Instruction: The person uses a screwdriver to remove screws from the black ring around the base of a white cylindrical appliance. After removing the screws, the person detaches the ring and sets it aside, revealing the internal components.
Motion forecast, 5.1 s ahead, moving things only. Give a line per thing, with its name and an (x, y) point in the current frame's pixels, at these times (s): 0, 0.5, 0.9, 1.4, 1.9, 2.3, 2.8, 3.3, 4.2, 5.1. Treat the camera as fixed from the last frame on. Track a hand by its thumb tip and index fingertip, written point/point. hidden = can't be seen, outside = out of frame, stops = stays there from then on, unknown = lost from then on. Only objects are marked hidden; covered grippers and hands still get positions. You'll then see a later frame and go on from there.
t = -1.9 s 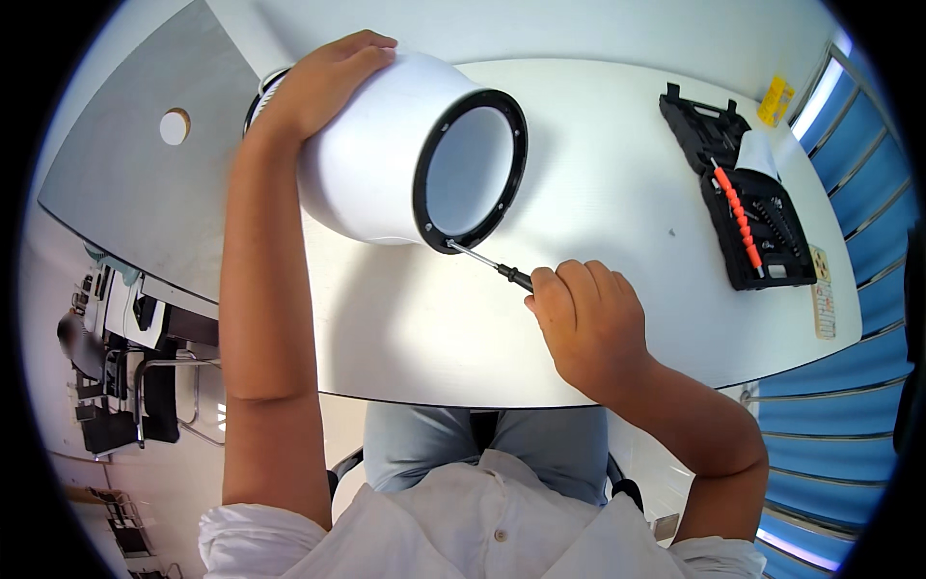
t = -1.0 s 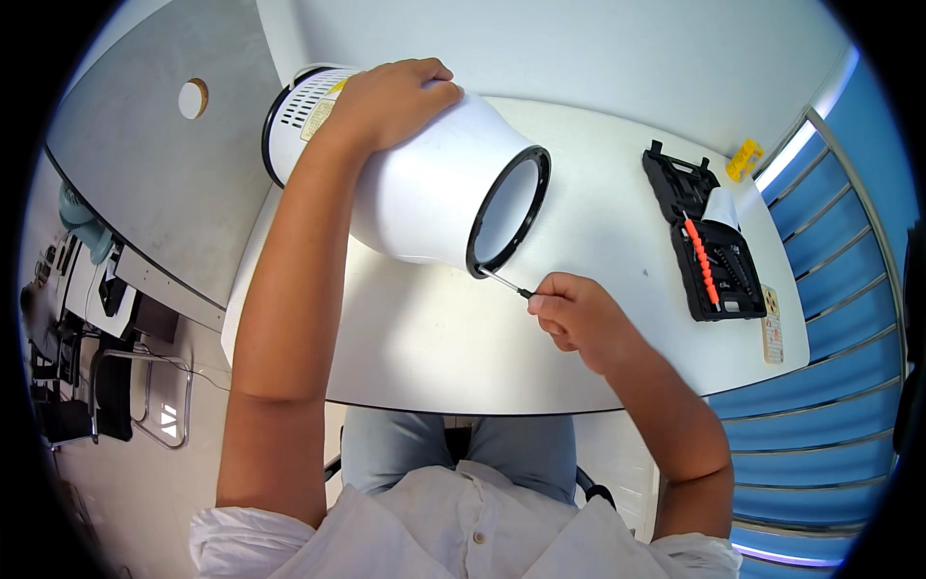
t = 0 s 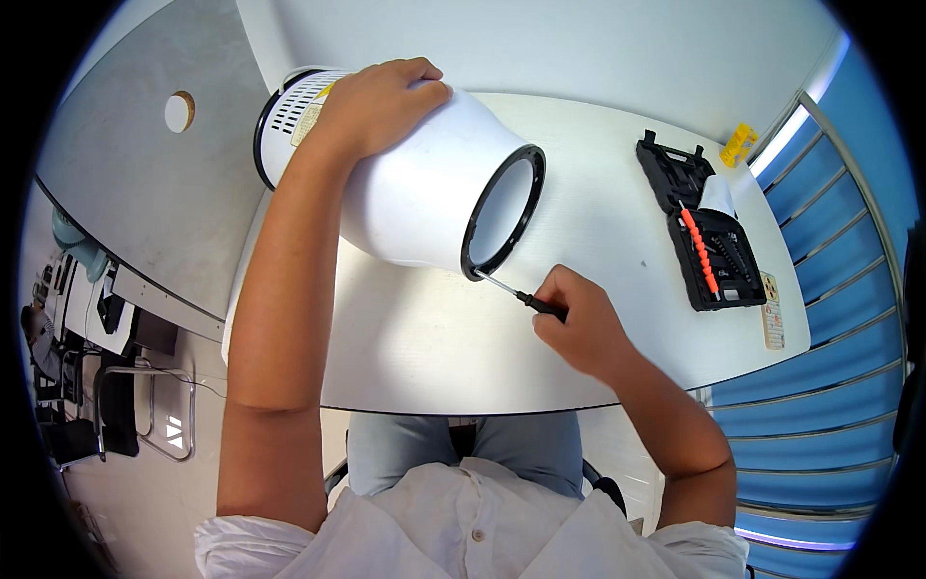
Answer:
black-handled screwdriver: (531, 301) (528, 300) (526, 302) (522, 295) (524, 307) (517, 306) (507, 327) (660, 247) (555, 157) (558, 153)
small silver screw: (642, 263) (642, 263) (642, 263) (642, 263) (642, 263) (642, 263) (642, 263) (642, 263) hidden (540, 164)
right hand: (533, 310)/(537, 304) (523, 308)/(532, 304) (520, 308)/(528, 308) (514, 304)/(533, 304) (511, 313)/(529, 315) (506, 315)/(526, 319) (507, 311)/(502, 340) (653, 256)/(659, 257) (541, 174)/(536, 168) (541, 169)/(539, 163)

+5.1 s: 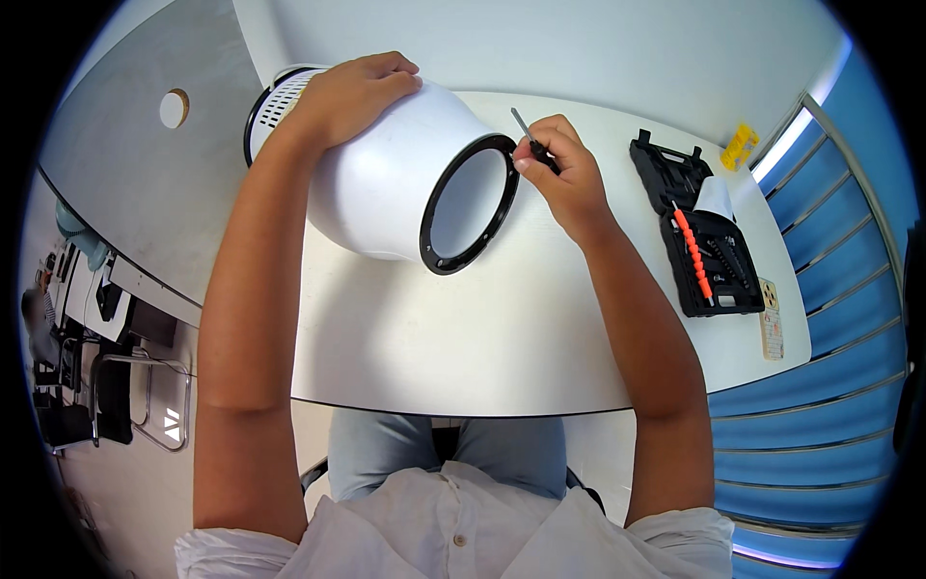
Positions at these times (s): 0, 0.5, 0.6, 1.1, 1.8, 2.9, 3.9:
right hand: (519, 163)/(517, 158) (517, 162)/(517, 158) (517, 160)/(519, 156) (510, 154)/(518, 148) (507, 155)/(509, 147) stops

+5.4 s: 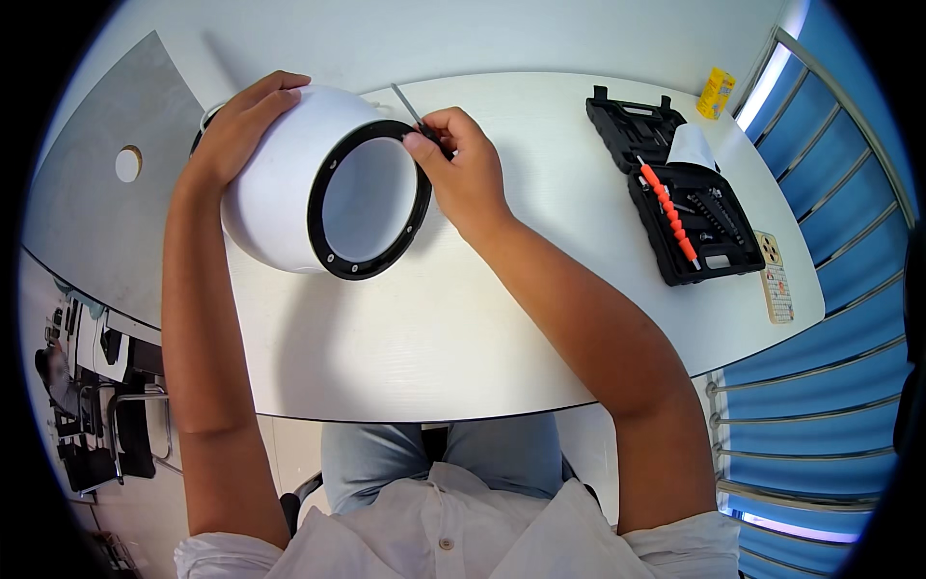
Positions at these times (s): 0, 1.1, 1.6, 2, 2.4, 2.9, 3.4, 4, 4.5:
black-handled screwdriver: (428, 132) hidden (429, 125) (442, 128) (446, 129) (442, 133) (440, 133) (487, 102) (476, 173)

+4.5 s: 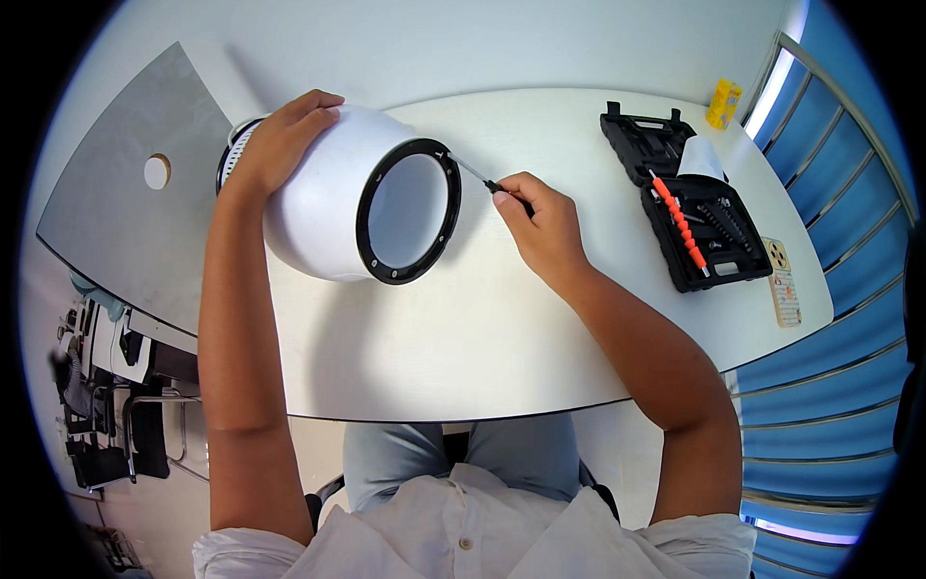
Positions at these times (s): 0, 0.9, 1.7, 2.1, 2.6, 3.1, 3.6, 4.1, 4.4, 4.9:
black-handled screwdriver: (499, 190) (498, 191) (495, 190) (498, 181) (491, 175) (496, 179) (488, 173) (502, 168) (535, 162) (537, 159)
right hand: (495, 199)/(495, 196) (493, 198)/(495, 194) (490, 198)/(493, 193) (495, 190)/(499, 182) (501, 187)/(505, 179) (497, 190)/(502, 183) (507, 186)/(505, 187) (527, 186)/(514, 168) (561, 175)/(550, 157) (561, 175)/(562, 149)

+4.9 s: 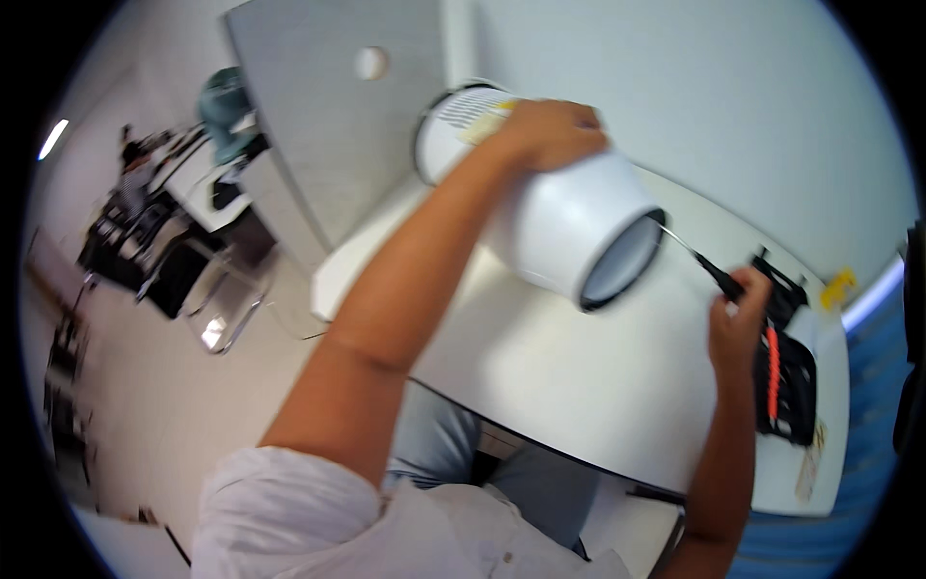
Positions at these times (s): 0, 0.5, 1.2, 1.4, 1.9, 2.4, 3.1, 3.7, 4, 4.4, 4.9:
black-handled screwdriver: (712, 269) (703, 265) (702, 263) (700, 260) (691, 261) (700, 264) (702, 259) (698, 260) (692, 262) (709, 268) (700, 276)
right hand: (721, 291)/(734, 272) (712, 284)/(727, 273) (708, 279)/(724, 273) (705, 279)/(727, 270) (695, 278)/(707, 282) (701, 276)/(724, 280) (708, 273)/(728, 276) (698, 280)/(717, 277) (697, 278)/(706, 283) (717, 287)/(727, 278) (717, 271)/(706, 288)

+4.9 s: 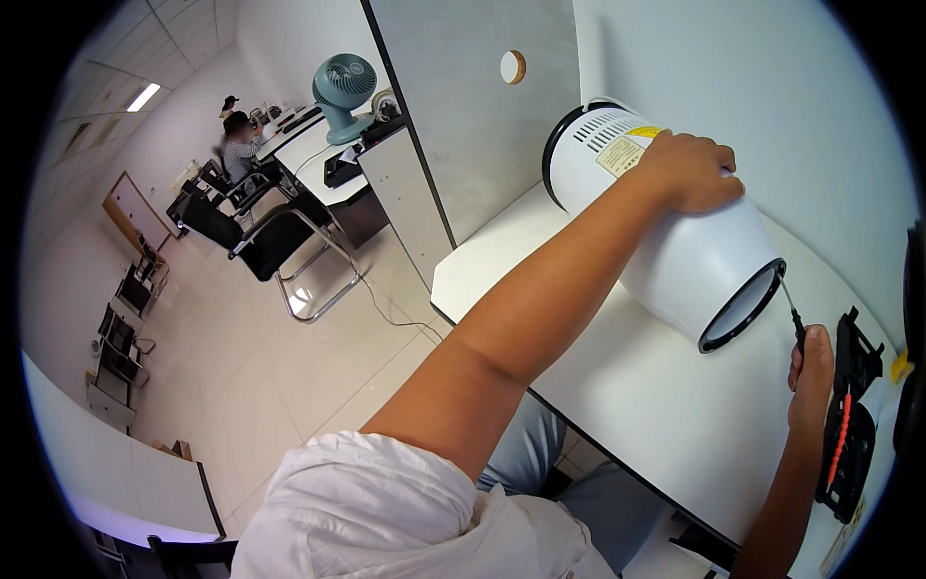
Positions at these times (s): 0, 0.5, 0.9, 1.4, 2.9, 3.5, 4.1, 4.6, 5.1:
white cylindrical appliance with black ring: (673, 232) (670, 232) (668, 232) (672, 236) (688, 231) (689, 220) (676, 217) (690, 219) (706, 221)
black-handled screwdriver: (799, 327) (811, 325) (801, 324) (807, 329) (801, 315) (792, 313) (786, 310) (827, 316) (825, 318)
small silver screw: (780, 275) (778, 277) (775, 278) hidden (771, 258) (771, 258) (771, 258) hidden hidden
left hand: (734, 189)/(723, 174) (730, 192)/(720, 173) (726, 193)/(718, 174) (721, 191)/(713, 165) (737, 169)/(727, 164) (738, 159)/(730, 161) (659, 152)/(675, 131) (705, 141)/(694, 134) (761, 159)/(725, 140)
right hand: (813, 325)/(801, 341) (816, 339)/(827, 328) (814, 331)/(805, 338) (814, 335)/(807, 337) (809, 332)/(806, 317) (788, 324)/(798, 303) (783, 325)/(781, 312) (823, 324)/(818, 320) (822, 330)/(816, 320)

